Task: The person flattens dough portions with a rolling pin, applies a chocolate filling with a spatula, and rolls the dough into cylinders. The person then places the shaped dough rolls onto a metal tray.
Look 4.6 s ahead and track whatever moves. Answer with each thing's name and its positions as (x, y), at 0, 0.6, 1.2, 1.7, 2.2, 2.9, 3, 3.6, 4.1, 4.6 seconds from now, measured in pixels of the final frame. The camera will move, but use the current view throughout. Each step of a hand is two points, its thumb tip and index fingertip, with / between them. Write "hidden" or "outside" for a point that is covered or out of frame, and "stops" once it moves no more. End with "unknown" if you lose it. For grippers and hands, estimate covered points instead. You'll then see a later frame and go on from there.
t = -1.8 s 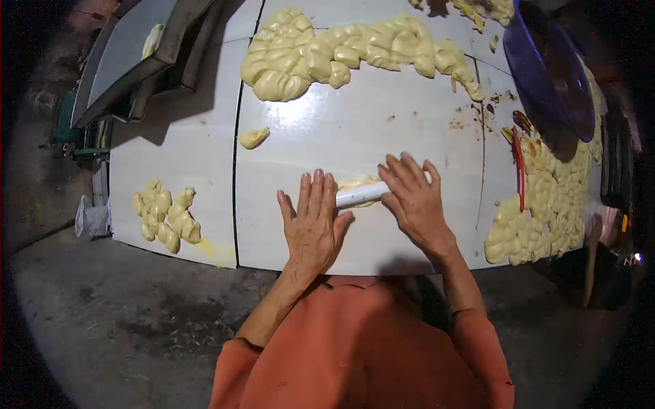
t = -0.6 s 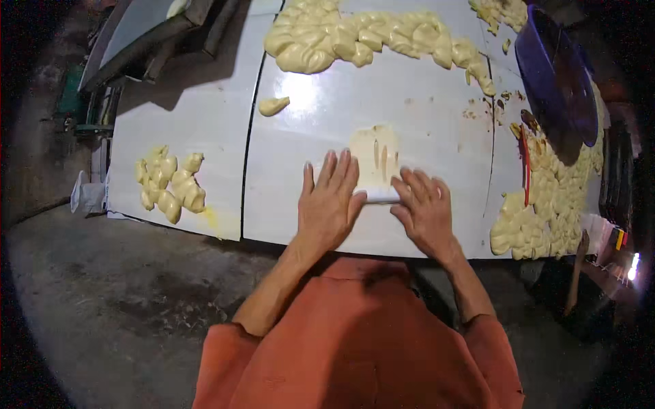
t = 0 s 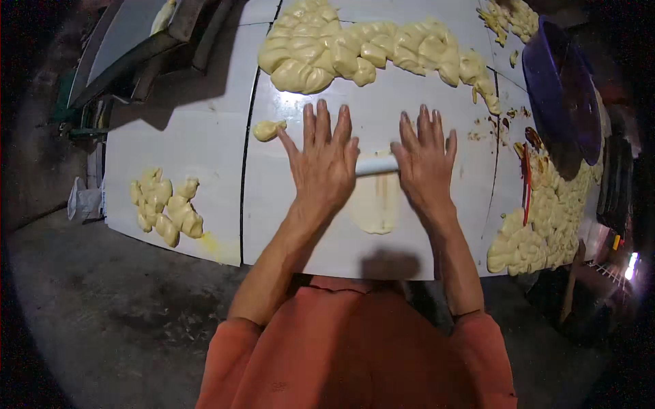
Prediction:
white rolling pin: (375, 165) (418, 110) (439, 121) (439, 121) (439, 121) (439, 121) (439, 121) (439, 153) (441, 159) (448, 176)
streaked dough portion: (375, 194) (374, 179) stops
pale yellow dough portion: (185, 211) (185, 211) (176, 192) (181, 186) (361, 201) (439, 194) (440, 194) (445, 198) (451, 187) (454, 186)
left hand: (352, 142)/(339, 108) (290, 199)/(273, 168) (167, 201)/(157, 188) (174, 196)/(168, 180) (228, 206)/(216, 184) (433, 223)/(430, 184) (433, 225)/(430, 183) (434, 233)/(436, 197) (428, 133)/(416, 100) (439, 156)/(439, 111)
right hand: (392, 147)/(403, 115) (420, 136)/(430, 118) (178, 196)/(178, 171) (202, 182)/(201, 170) (359, 199)/(358, 190) (425, 230)/(439, 190) (431, 228)/(443, 191) (465, 177)/(468, 153) (452, 129)/(463, 105) (458, 188)/(459, 156)

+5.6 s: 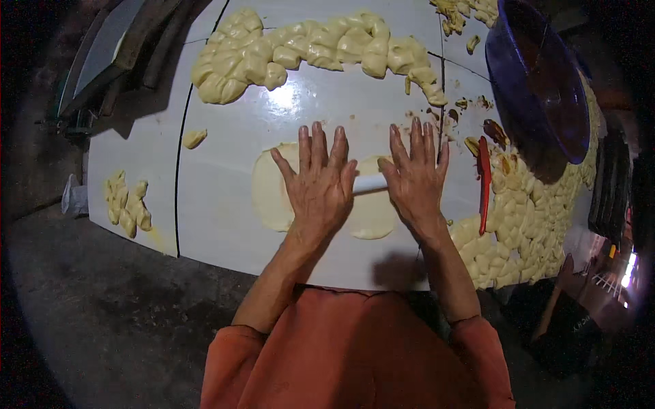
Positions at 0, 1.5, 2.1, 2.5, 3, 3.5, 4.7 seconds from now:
white rolling pin: (368, 183) (433, 136) (427, 139) (394, 122) (321, 143) (316, 137) (321, 118)
red spatula: (485, 182) (487, 169) (478, 168) (486, 165) (497, 143) (491, 166) (493, 114)
left hand: (351, 163)/(334, 131) (296, 173)/(282, 134) (437, 160)/(443, 150) (390, 137)/(411, 134) (319, 169)/(331, 156) (315, 172)/(331, 155) (438, 109)/(446, 99)
right hand: (379, 161)/(390, 128) (483, 177)/(497, 169) (478, 186)/(479, 180) (478, 182)/(478, 184) (493, 163)/(495, 165) (476, 174)/(479, 181) (486, 127)/(488, 134)

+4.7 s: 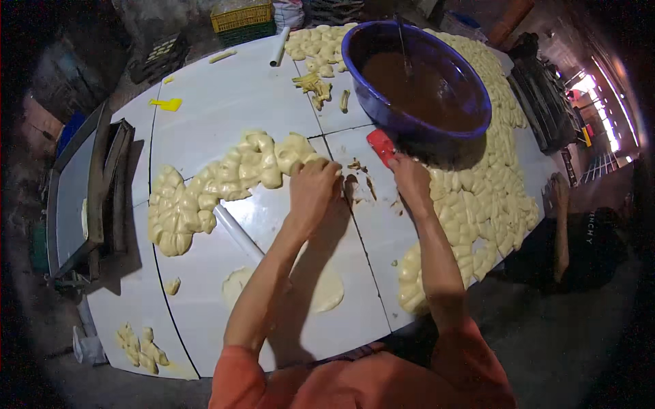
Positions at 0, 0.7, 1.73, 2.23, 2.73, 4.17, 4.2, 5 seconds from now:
red spatula: (386, 151) (367, 190) (362, 204) (360, 197) (354, 198) (361, 219) (360, 219) (338, 264)
left hand: (336, 182)/(338, 170) (327, 142)/(336, 127) (236, 302)/(231, 289) (226, 312)/(222, 302) (228, 319)/(222, 308) (320, 245)/(312, 218) (323, 244)/(313, 216) (318, 305)/(307, 270)
right hand: (389, 164)/(395, 167) (379, 194)/(385, 193) (369, 224)/(370, 224) (367, 210)/(372, 217) (356, 210)/(362, 216) (362, 234)/(369, 238) (362, 235)/(368, 239) (347, 278)/(352, 278)

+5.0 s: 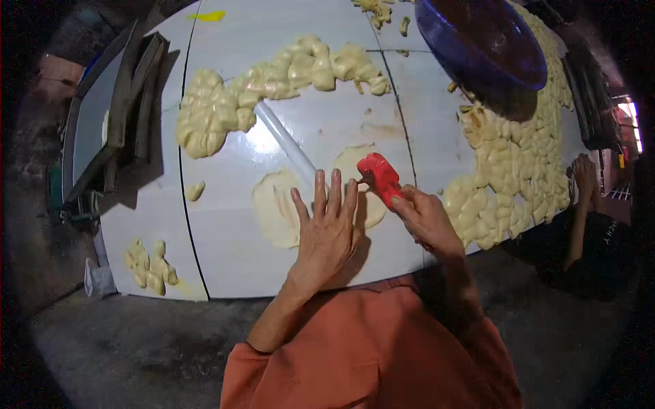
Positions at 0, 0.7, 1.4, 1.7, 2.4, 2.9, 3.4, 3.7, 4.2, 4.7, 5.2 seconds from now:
white rolling pin: (290, 146) (290, 146) (288, 142) (275, 137) (208, 189) (204, 195) stops
red spatula: (384, 182) (382, 203) (382, 191) (447, 112) (469, 55) (484, 61) (493, 57) (441, 148) (389, 187) (390, 194) (393, 191)
left hand: (355, 224)/(350, 181) (377, 239)/(360, 201) (322, 171)/(287, 140) (304, 172)/(257, 132) (201, 220)/(176, 190) (194, 230)/(174, 207) (263, 235)/(251, 219) (350, 246)/(347, 228) (366, 242)/(363, 222) (365, 241)/(362, 222) (384, 239)/(378, 216)
right hand: (391, 198)/(394, 200) (395, 222)/(402, 219) (400, 210)/(403, 208) (465, 137)/(461, 131) (477, 58)/(476, 60) (490, 59)/(500, 71) (501, 59)/(506, 70) (460, 150)/(456, 147) (412, 195)/(415, 187) (412, 202)/(414, 195) (414, 196)/(413, 189)

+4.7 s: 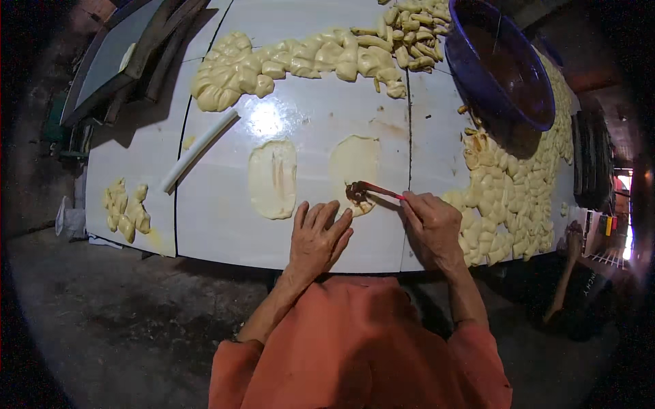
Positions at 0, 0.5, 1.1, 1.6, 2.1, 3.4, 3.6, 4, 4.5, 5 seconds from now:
red spatula: (383, 191) (390, 188) (507, 82) (505, 85) (495, 77) (269, 201) (260, 198) (278, 189) (527, 96) (532, 112)
left hand: (347, 233)/(349, 213) (366, 235)/(366, 211) (357, 238)/(360, 221) (353, 242)/(359, 223) (343, 236)/(345, 218) (306, 237)/(291, 193) (295, 236)/(279, 195) (291, 240)/(282, 204) (278, 239)/(273, 219) (274, 239)/(272, 222)
right hand: (402, 203)/(406, 197) (405, 199)/(405, 193) (505, 91)/(508, 87) (502, 95)/(501, 104) (495, 87)/(494, 96) (329, 208)/(341, 201) (325, 203)/(333, 198) (321, 200)/(332, 198) (513, 117)/(516, 111) (530, 131)/(534, 136)

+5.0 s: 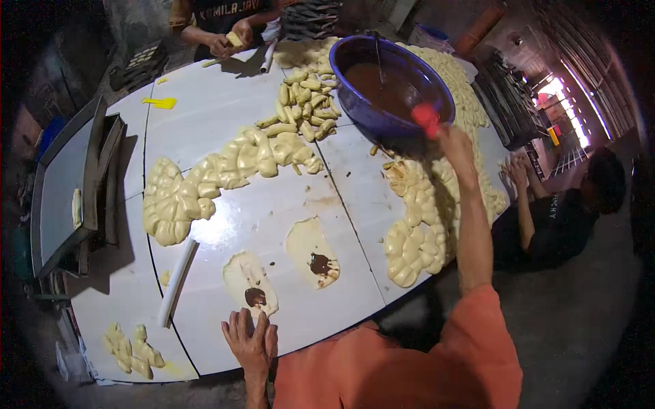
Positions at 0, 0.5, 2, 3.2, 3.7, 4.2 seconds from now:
red spatula: (430, 123) (408, 160) (378, 210) stops
banana slice: (374, 150) (374, 150) (332, 210) (320, 265) hidden hidden
left hand: (271, 329)/(262, 317) (269, 332)/(262, 320) (258, 324)/(252, 318) (321, 293)/(317, 282) (297, 269)/(294, 263) (315, 273)/(308, 264)
right hand: (435, 135)/(441, 136) (413, 170)/(417, 171) (341, 212)/(337, 202) (334, 276)/(331, 267) (332, 251)/(324, 247) (326, 267)/(325, 257)

